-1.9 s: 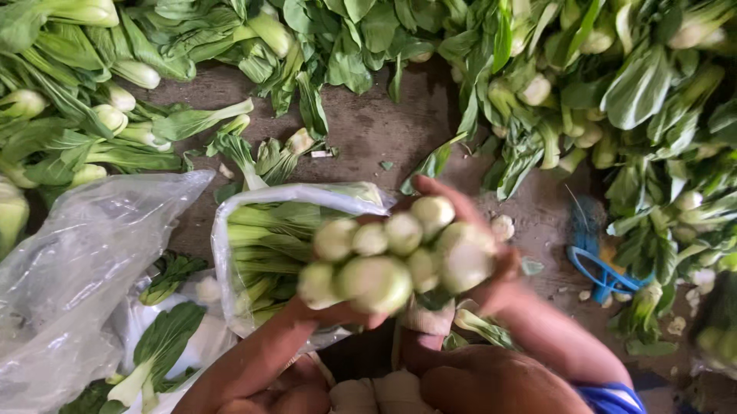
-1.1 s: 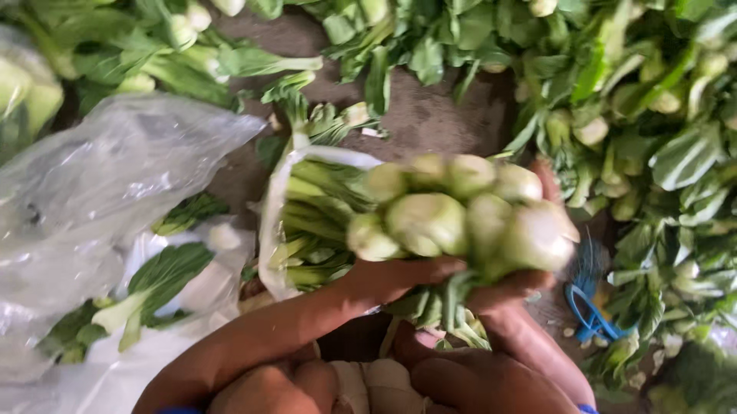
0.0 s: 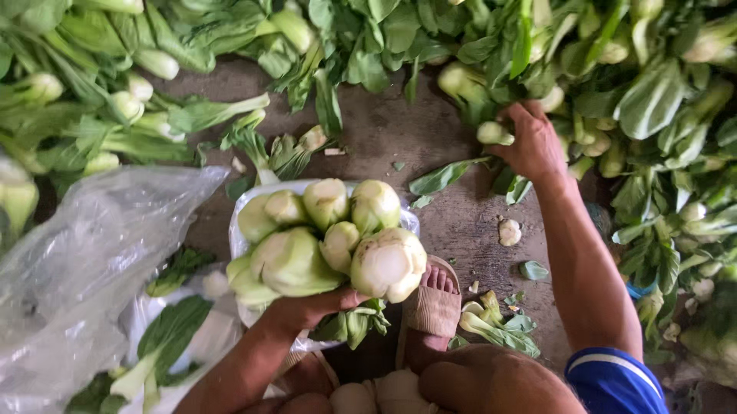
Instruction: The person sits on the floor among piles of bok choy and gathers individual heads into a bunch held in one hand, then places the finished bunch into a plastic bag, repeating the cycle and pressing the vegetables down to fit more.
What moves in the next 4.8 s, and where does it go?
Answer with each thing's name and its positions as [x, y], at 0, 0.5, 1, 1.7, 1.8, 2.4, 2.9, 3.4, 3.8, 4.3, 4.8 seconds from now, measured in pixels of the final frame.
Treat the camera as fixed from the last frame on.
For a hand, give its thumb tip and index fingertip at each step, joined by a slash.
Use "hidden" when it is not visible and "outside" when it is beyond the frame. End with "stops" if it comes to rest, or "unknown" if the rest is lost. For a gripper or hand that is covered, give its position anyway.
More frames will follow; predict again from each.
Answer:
clear plastic bag with rolled rim: [294, 247] [294, 247] [369, 253] [339, 232] [339, 229] [347, 226] [352, 226] [351, 229] [354, 225] [361, 222] [368, 227]
bunch of bok choy: [328, 244] [339, 230] [231, 234] [376, 255] [369, 252] [374, 238] [378, 233] [350, 212] [346, 221] [357, 212] [376, 219]
left hand: [355, 299]/[372, 279] [373, 285]/[376, 246] [254, 286]/[251, 238] [380, 275]/[376, 260] [374, 262]/[369, 248] [391, 250]/[342, 224] [400, 183]/[397, 172] [412, 243]/[422, 212] [410, 278]/[422, 259] [406, 217]/[399, 202] [391, 197]/[396, 176]
right hand: [489, 140]/[507, 105] [415, 315]/[407, 160] [408, 230]/[410, 215] [432, 201]/[429, 201] [428, 208]/[430, 208] [439, 209]/[438, 206] [431, 198]/[441, 196] [442, 220]/[450, 209] [443, 235]/[449, 236] [422, 195]/[437, 175] [442, 195]/[451, 190]

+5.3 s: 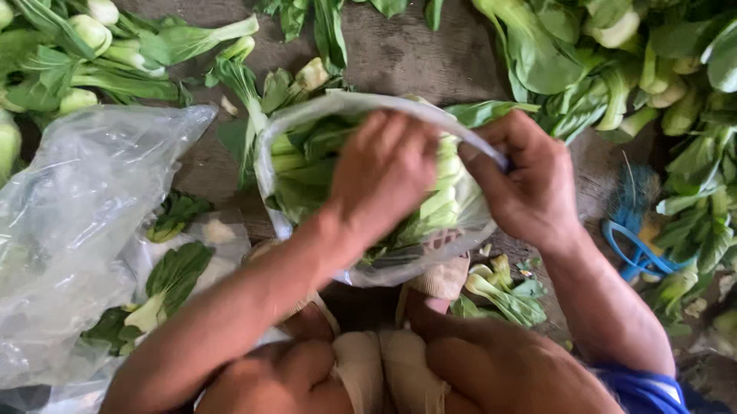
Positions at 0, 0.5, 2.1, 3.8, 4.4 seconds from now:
clear plastic bag with rolled rim: [378, 187] [375, 203] [393, 195] stops
bunch of bok choy: [380, 178] [383, 188] [383, 233] stops
bunch of bok choy: hidden hidden hidden [494, 223] [115, 210]
left hand: [428, 147]/[428, 138] [346, 183]/[315, 149] [400, 261]/[425, 241] [527, 254]/[517, 163] [47, 211]/[24, 105]
right hand: [465, 149]/[481, 150] [495, 170]/[510, 143] [707, 36]/outside outside [370, 93]/[333, 96]

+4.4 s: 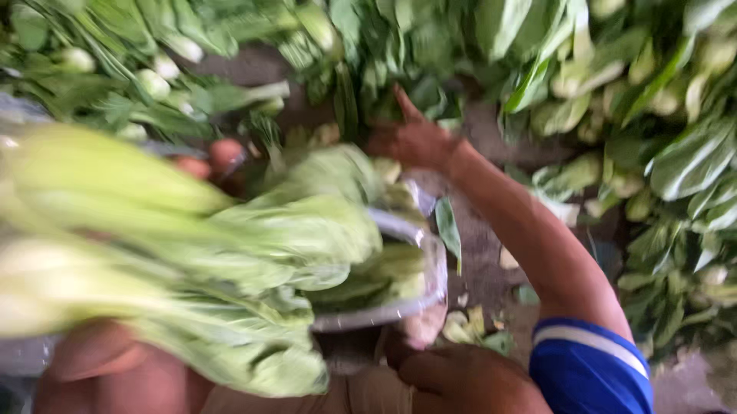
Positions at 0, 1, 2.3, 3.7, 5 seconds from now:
bunch of bok choy: [161, 247] [306, 189] [241, 176] [274, 191] [290, 224]
left hand: [120, 251]/[108, 160] [323, 272]/[281, 137] [266, 206]/[255, 148] [282, 203]/[280, 139] [302, 264]/[317, 227]
right hand: [375, 151]/[343, 150] [362, 252]/[380, 132] outside [283, 209]/[327, 85] outside

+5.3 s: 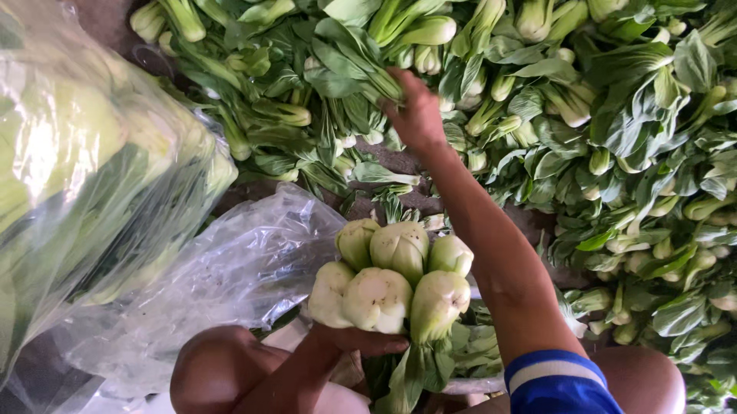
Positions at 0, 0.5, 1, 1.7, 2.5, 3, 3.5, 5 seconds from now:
clear plastic bag with rolled rim: [461, 351] [461, 351] [461, 351] [461, 351] [462, 303] [446, 296] [431, 309] [453, 296]
bunch of bok choy: [389, 282] [369, 234] [480, 265] [473, 310] [519, 310] [479, 308] [452, 334] [467, 305]
left hand: [408, 318]/[405, 287] [387, 244]/[376, 226] [411, 268]/[401, 251] [488, 340]/[455, 308] [426, 259]/[417, 252] [411, 294]/[399, 282] [453, 250]/[440, 254] [387, 342]/[373, 333]
right hand: [366, 103]/[375, 47] [477, 176]/[507, 110] [718, 364]/[585, 231] outside/[560, 312] [509, 365]/[596, 297] [466, 348]/[540, 288] [469, 310]/[506, 278] [421, 371]/[410, 338]

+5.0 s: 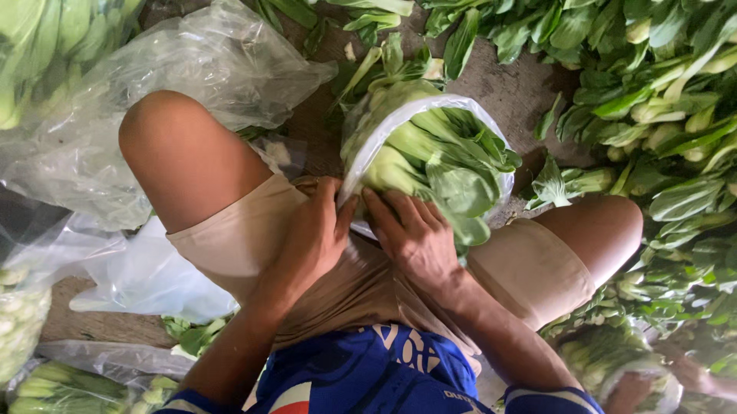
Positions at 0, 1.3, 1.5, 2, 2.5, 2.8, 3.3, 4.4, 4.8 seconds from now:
clear plastic bag with rolled rim: [426, 161] [423, 169] [434, 176] [448, 179] [437, 190] stops
bunch of bok choy: [438, 170] [416, 164] [416, 172] [418, 167] [437, 190] stops
left hand: [353, 205]/[340, 196] [387, 168]/[445, 139] [383, 207]/[446, 149] [392, 169]/[454, 144] [451, 18]/outside outside outside outside outside
right hand: [382, 232]/[372, 200] [472, 240]/[473, 238] [487, 235]/[511, 231] [506, 157]/[511, 156] outside outside outside [534, 169]/[548, 156] [513, 63]/[534, 66]

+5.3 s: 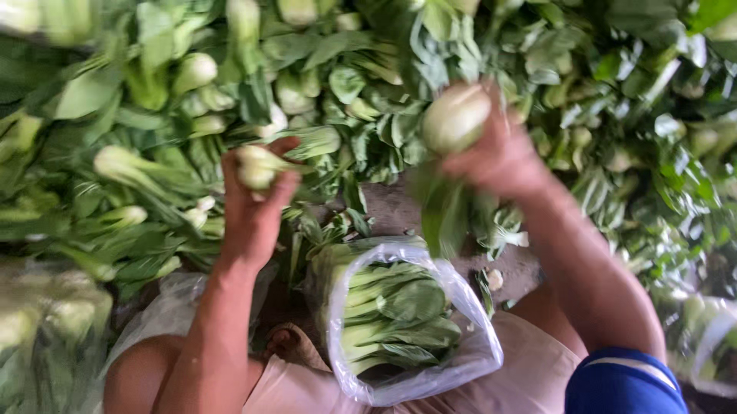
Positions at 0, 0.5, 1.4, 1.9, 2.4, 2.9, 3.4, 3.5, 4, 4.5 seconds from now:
bunch of bok choy: [263, 167] [265, 174] [322, 192] [343, 274] [303, 242] [219, 213] [218, 237] [208, 230] [153, 230] [178, 218]
left hand: [286, 173]/[263, 156] [297, 171]/[271, 147] [344, 243]/[298, 146] [347, 362]/[349, 243] [337, 304]/[302, 194] [271, 245]/[208, 174] [282, 261]/[253, 219] [257, 259]/[223, 216] [210, 248]/[156, 217] [236, 240]/[193, 198]
right hand: [435, 157]/[444, 93] [327, 165]/[337, 114] [340, 220]/[358, 124] [141, 181]/[118, 125] [170, 72]/[145, 59] [273, 139]/[281, 50] [272, 255]/[220, 166] [224, 225]/[197, 174] [303, 0]/outside [231, 65]/[200, 15]

